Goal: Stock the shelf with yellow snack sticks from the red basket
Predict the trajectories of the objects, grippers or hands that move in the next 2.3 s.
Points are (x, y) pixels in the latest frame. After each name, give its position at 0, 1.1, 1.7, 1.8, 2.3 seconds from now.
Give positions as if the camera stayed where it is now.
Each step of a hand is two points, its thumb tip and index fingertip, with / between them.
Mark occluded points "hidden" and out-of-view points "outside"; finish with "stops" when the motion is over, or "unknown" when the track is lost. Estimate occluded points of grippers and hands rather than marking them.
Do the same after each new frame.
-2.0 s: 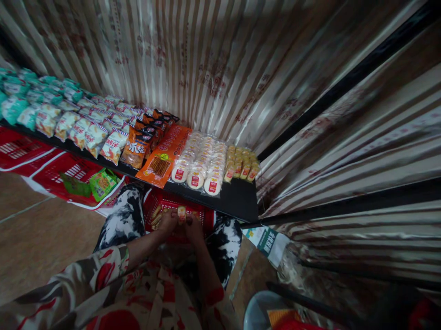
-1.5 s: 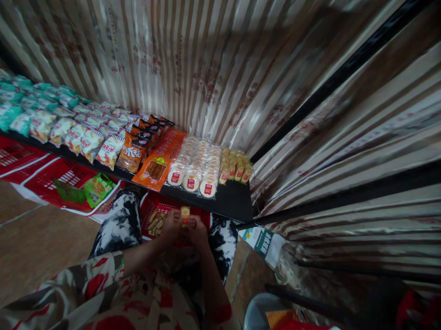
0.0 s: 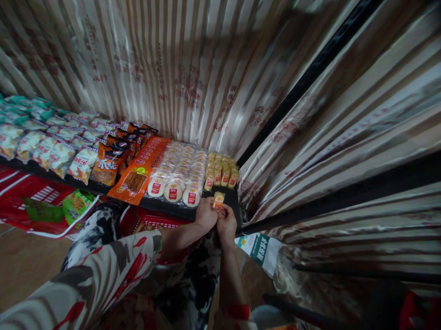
yellow snack stick with red label: (218, 202) (221, 187) (219, 183) stops
left hand: (212, 210)/(215, 201) (218, 193)/(221, 189) (218, 191)/(221, 190) (218, 192)/(222, 190) (226, 190)/(230, 187)
right hand: (217, 209)/(220, 205) (220, 194)/(222, 190) (219, 190)/(220, 186) stops

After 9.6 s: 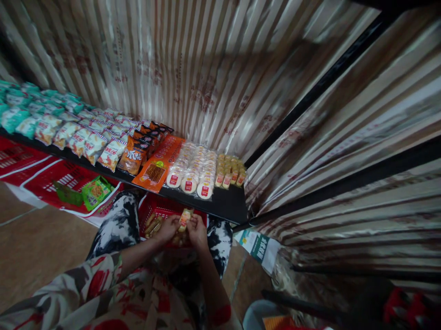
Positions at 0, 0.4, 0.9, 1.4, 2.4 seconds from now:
yellow snack stick with red label: (184, 220) (193, 219) (210, 212) (225, 204) (236, 196)
left hand: (183, 223)/(184, 222) (190, 222)/(190, 218) (204, 216)/(207, 214) (219, 209)/(221, 206) (231, 198)/(232, 197)
right hand: (187, 221)/(190, 216) (197, 219)/(197, 218) (213, 216)/(213, 213) (228, 211)/(227, 206) (240, 202)/(239, 197)

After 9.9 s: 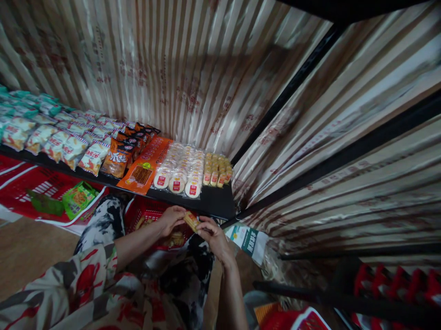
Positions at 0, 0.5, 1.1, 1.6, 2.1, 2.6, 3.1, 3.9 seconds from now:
yellow snack stick with red label: (192, 221) (203, 214) (214, 204) (218, 203) (223, 199) (229, 193) (232, 187) (230, 182)
left hand: (188, 214)/(185, 211) (195, 213)/(196, 204) (212, 210)/(209, 204) (216, 210)/(215, 203) (218, 201)/(222, 202) (232, 197)/(234, 196) (241, 196)/(242, 193) (227, 186)/(228, 187)
right hand: (197, 230)/(196, 230) (212, 220)/(211, 220) (220, 205)/(222, 204) (222, 204)/(224, 201) (227, 201)/(227, 196) (227, 197)/(232, 192) (229, 193)/(236, 187) (228, 187)/(230, 183)

